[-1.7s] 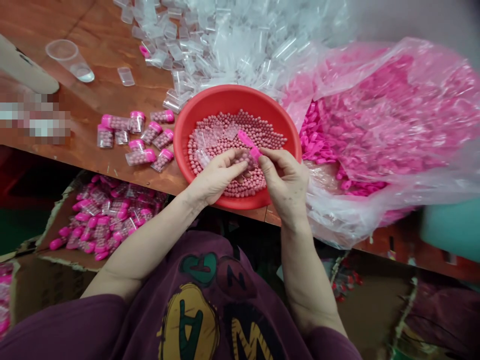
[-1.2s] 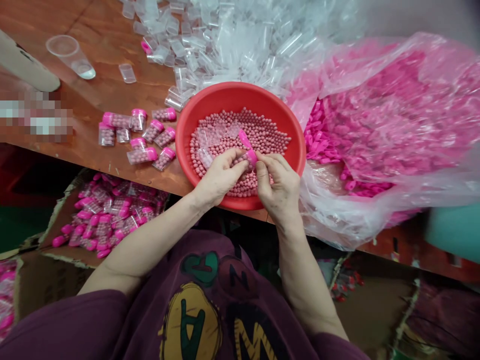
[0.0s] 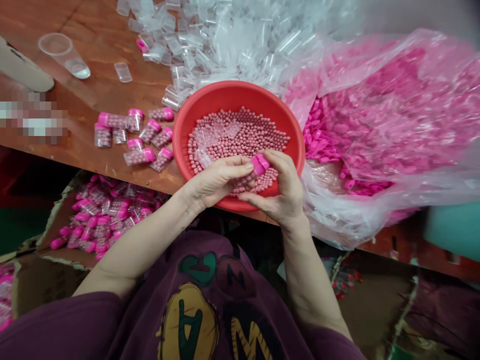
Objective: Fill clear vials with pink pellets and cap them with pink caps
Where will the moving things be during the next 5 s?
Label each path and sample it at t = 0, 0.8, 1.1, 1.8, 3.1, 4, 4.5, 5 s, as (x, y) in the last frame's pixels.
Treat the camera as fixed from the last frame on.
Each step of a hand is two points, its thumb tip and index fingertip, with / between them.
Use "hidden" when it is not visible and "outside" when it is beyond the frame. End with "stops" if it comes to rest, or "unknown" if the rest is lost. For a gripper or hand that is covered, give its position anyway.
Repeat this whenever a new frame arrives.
clear plastic vial: (247, 174) (246, 172) (250, 170) hidden (122, 133) stops
pink flip cap: (259, 164) (256, 160) (260, 160) hidden (134, 129) stops
clear plastic vial: hidden hidden hidden hidden (273, 156) (275, 162) (249, 172) (241, 162)
pink flip cap: hidden hidden hidden hidden hidden hidden (277, 138) (262, 147)
right hand: (240, 191)/(260, 152) (235, 184)/(257, 152) (242, 178)/(260, 149) (230, 167)/(231, 163) (296, 153)/(276, 155) (326, 154)/(329, 157) (269, 153)/(271, 148) (260, 163)/(262, 153)

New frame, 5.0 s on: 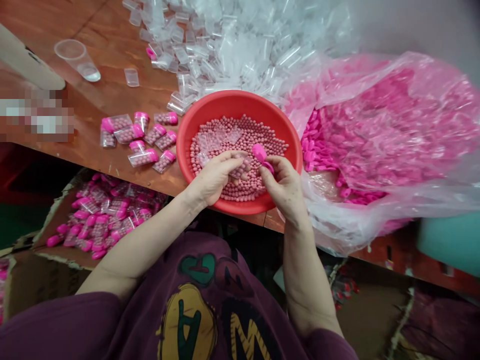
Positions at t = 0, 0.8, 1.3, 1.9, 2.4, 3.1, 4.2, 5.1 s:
clear plastic vial: (239, 167) (242, 166) (242, 170) (240, 170) (240, 168) (243, 174) (243, 175) (212, 159)
pink flip cap: (260, 154) (262, 159) (253, 161) (248, 164) (253, 165) (253, 165) (249, 165) (215, 148)
left hand: (243, 159)/(247, 156) (256, 165)/(252, 158) (255, 170)/(255, 160) (252, 164)/(250, 166) (255, 165)/(249, 163) (255, 171)/(250, 166) (252, 174)/(251, 162) (213, 151)/(214, 138)
right hand: (258, 168)/(259, 160) (261, 167)/(260, 154) (258, 166)/(256, 160) (252, 169)/(246, 166) (267, 165)/(275, 155) (245, 181)/(251, 157) (235, 181)/(248, 156) (230, 184)/(237, 153)

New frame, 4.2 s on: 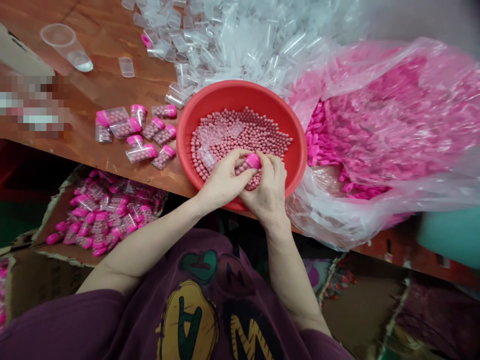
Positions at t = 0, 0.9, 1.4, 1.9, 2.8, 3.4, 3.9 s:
clear plastic vial: (246, 170) (215, 154) (144, 133) stops
pink flip cap: (253, 160) (217, 142) (144, 122) stops
clear plastic vial: hidden hidden (215, 129) (245, 151) (276, 150) (250, 159) hidden
pink flip cap: hidden hidden hidden hidden (324, 161) (280, 135) (311, 128)
left hand: (257, 169)/(256, 157) (216, 145)/(217, 130) (207, 123)/(214, 119) (238, 155)/(238, 154) (276, 161)/(278, 152) (245, 165)/(252, 161) unknown
right hand: (239, 177)/(253, 150) (234, 179)/(241, 147) (239, 134)/(231, 129) (289, 155)/(280, 144) (327, 155)/(325, 154) (277, 144)/(278, 139) (302, 142)/(306, 126)

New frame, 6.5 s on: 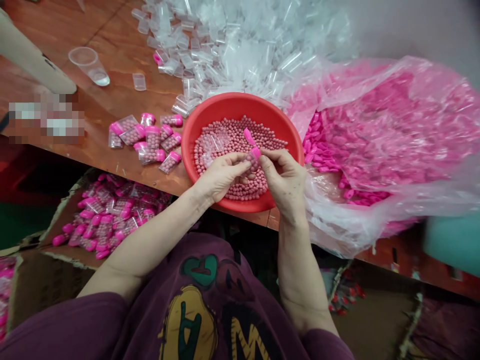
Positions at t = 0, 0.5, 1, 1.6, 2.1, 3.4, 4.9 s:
clear plastic vial: (249, 163) (252, 160) (247, 162) (252, 181) (245, 168) (244, 166) (152, 139)
pink flip cap: (253, 146) (257, 148) (252, 149) (264, 170) (255, 156) (248, 155) (152, 130)
left hand: (257, 162)/(254, 159) (257, 160)/(256, 157) (255, 159)/(254, 159) (267, 171)/(260, 170) (258, 152)/(253, 160) (255, 156)/(257, 165) (223, 151)/(221, 149)
right hand: (259, 156)/(257, 152) (262, 158)/(257, 147) (258, 158)/(251, 152) (277, 140)/(260, 136) (235, 176)/(258, 144) (238, 172)/(251, 146) (230, 170)/(226, 163)

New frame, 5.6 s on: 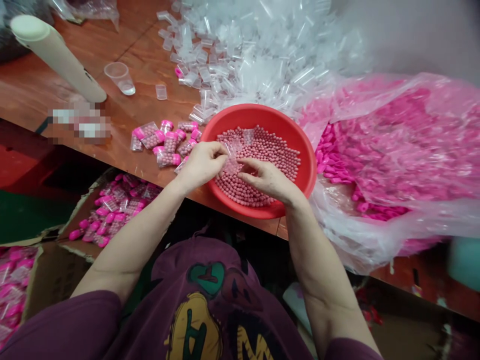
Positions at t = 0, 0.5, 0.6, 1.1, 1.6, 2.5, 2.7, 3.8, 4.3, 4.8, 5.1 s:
clear plastic vial: (229, 158) (242, 159) (243, 159) (239, 175) (270, 182) (261, 168) (257, 168) (263, 163) (260, 161) (258, 159) (259, 166)
pink flip cap: hidden hidden hidden hidden hidden hidden hidden hidden hidden (276, 147) (267, 155)
right hand: (239, 174)/(234, 160) (243, 178)/(242, 173) (243, 181)/(242, 179) (246, 176)/(242, 179) (299, 140)/(286, 142) (270, 165)/(261, 159) (265, 171)/(260, 162) unknown

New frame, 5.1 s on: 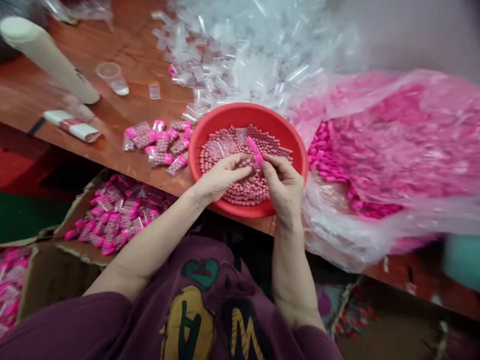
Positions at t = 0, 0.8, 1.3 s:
right hand: (262, 161)/(259, 155) (261, 161)/(257, 157) (257, 164)/(251, 161)

